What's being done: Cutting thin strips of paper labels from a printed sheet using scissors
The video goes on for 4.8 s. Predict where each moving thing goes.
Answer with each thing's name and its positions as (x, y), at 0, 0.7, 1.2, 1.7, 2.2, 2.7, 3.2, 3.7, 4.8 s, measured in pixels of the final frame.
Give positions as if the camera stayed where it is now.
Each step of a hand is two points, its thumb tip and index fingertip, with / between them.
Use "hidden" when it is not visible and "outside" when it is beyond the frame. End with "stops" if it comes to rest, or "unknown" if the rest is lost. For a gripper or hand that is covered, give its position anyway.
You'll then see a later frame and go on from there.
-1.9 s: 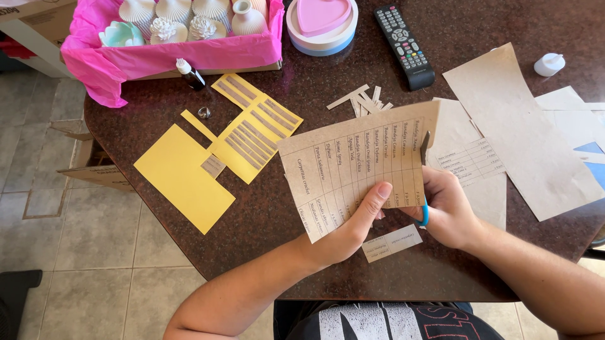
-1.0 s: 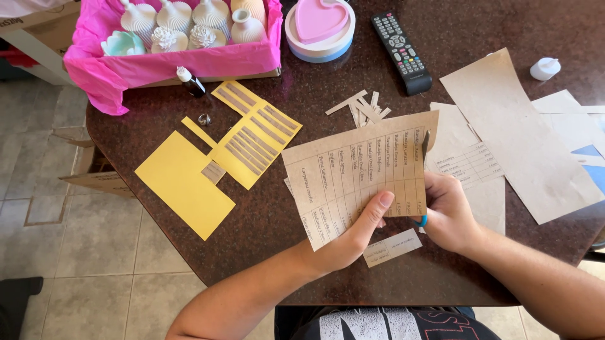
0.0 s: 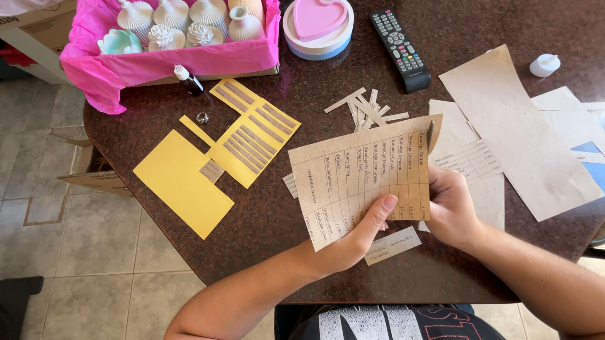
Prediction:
printed brown label sheet: (363, 179) (321, 132) (319, 115) (323, 116) (323, 116) (323, 116) (319, 115) (318, 115) (333, 125)
blue-handled scissors: (429, 151) (402, 182) (399, 183) (399, 182) (397, 181) (396, 180) (395, 179) (396, 179) (400, 183)
left hand: (395, 200)/(392, 174) (365, 161)/(348, 138) (347, 154)/(340, 138) (348, 158)/(342, 139) (351, 160)/(345, 139) (352, 162)/(345, 139) (352, 163)/(346, 138) (351, 165)/(347, 138) (355, 171)/(352, 142)
right hand: (383, 190)/(402, 200) (377, 201)/(392, 212) (383, 209)/(392, 213) (385, 208)/(394, 212) (385, 207)/(396, 210) (382, 207)/(394, 212) (383, 207)/(397, 215) (384, 209)/(404, 217) (385, 211)/(398, 216)

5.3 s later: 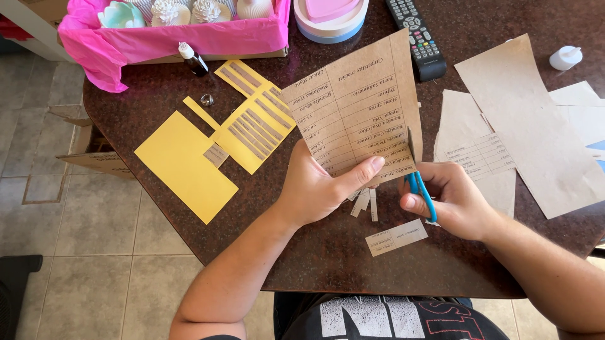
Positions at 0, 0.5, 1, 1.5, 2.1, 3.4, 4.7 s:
printed brown label sheet: (357, 111) (356, 111) (361, 116) (370, 125) (369, 141) (374, 151) (379, 162)
left hand: (381, 158)/(380, 135) (380, 162)/(379, 138) (381, 164)/(381, 137) (389, 172)/(389, 146) (375, 152)/(373, 138) (381, 149)/(381, 148) (389, 165)/(389, 155)
right hand: (396, 199)/(406, 204) (395, 197)/(408, 206) (396, 197)/(405, 204) (407, 201)/(388, 188) (387, 202)/(386, 187) (387, 205)/(388, 198) (389, 197)/(397, 197)

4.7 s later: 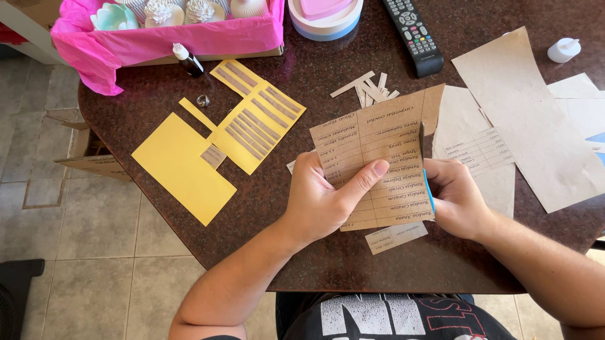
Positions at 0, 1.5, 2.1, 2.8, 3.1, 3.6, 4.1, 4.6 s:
printed brown label sheet: (375, 161) (371, 195) (369, 192) (373, 199) (372, 197) (376, 202) (373, 198) (330, 138)
blue-handled scissors: (424, 172) (411, 181) (409, 178) (413, 178) (413, 178) (416, 179) (422, 174) (446, 125)
left hand: (385, 163)/(385, 153) (371, 154)/(370, 153) (369, 153)/(368, 153) (375, 161)/(374, 160) (373, 161)/(372, 162) (379, 165)/(377, 169) (379, 163)/(377, 165) (292, 105)/(296, 116)
right hand: (386, 195)/(395, 195) (381, 208)/(388, 202) (381, 203)/(388, 203) (380, 204)/(388, 204) (382, 203)/(388, 203) (384, 201)/(393, 204) (395, 183)/(406, 193) (416, 131)/(426, 129)

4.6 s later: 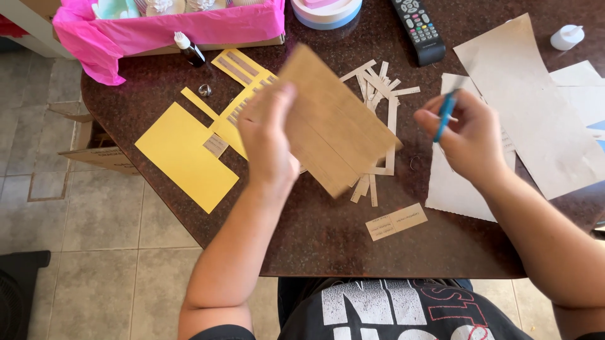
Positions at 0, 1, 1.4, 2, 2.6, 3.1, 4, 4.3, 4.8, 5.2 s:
printed brown label sheet: (331, 123) (353, 122) (394, 92) (422, 118) (417, 145) (384, 121) (341, 141) (348, 148) stops
blue-handled scissors: (446, 111) (488, 100) (485, 107) (546, 88) (538, 96) (519, 86) (419, 152) (417, 172) (414, 169) (411, 168)
L-shaped paper offcut strip: (390, 156) (474, 141) (489, 127) stops
left hand: (293, 90)/(297, 101) (328, 104)/(330, 101) (359, 123)/(352, 100) (394, 162)/(396, 153) (405, 195)/(412, 172) (408, 167)/(405, 139) (388, 162)/(387, 152) (390, 163)/(386, 140) stops
right hand: (416, 118)/(426, 116) (460, 121)/(478, 110) (435, 130)/(455, 120) (473, 106)/(499, 107) (464, 115)/(491, 112) (467, 123)/(456, 114) (386, 175)/(394, 168) (378, 182)/(387, 177) (382, 178)/(389, 181) (383, 179)/(394, 190)

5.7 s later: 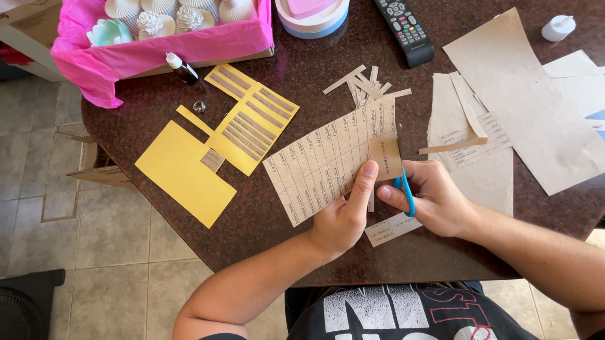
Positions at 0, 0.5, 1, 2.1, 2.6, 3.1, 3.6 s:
printed brown label sheet: (335, 159) (332, 158) (332, 158) (366, 112) (381, 94) (351, 88) (350, 91)
blue-handled scissors: (403, 173) (403, 173) (402, 171) (460, 111) (474, 102) (437, 134) (421, 139)
left hand: (377, 168)/(372, 151) (377, 168)/(369, 151) (378, 169)/(375, 153) (372, 162)/(375, 141) (351, 132)/(353, 146) (328, 118)/(330, 137) (327, 120)/(324, 143)
right hand: (376, 186)/(392, 199) (373, 184)/(392, 200) (376, 185)/(396, 202) (413, 139)/(417, 140) (420, 131)/(425, 131) (424, 162)/(457, 154) (440, 151)/(448, 151)

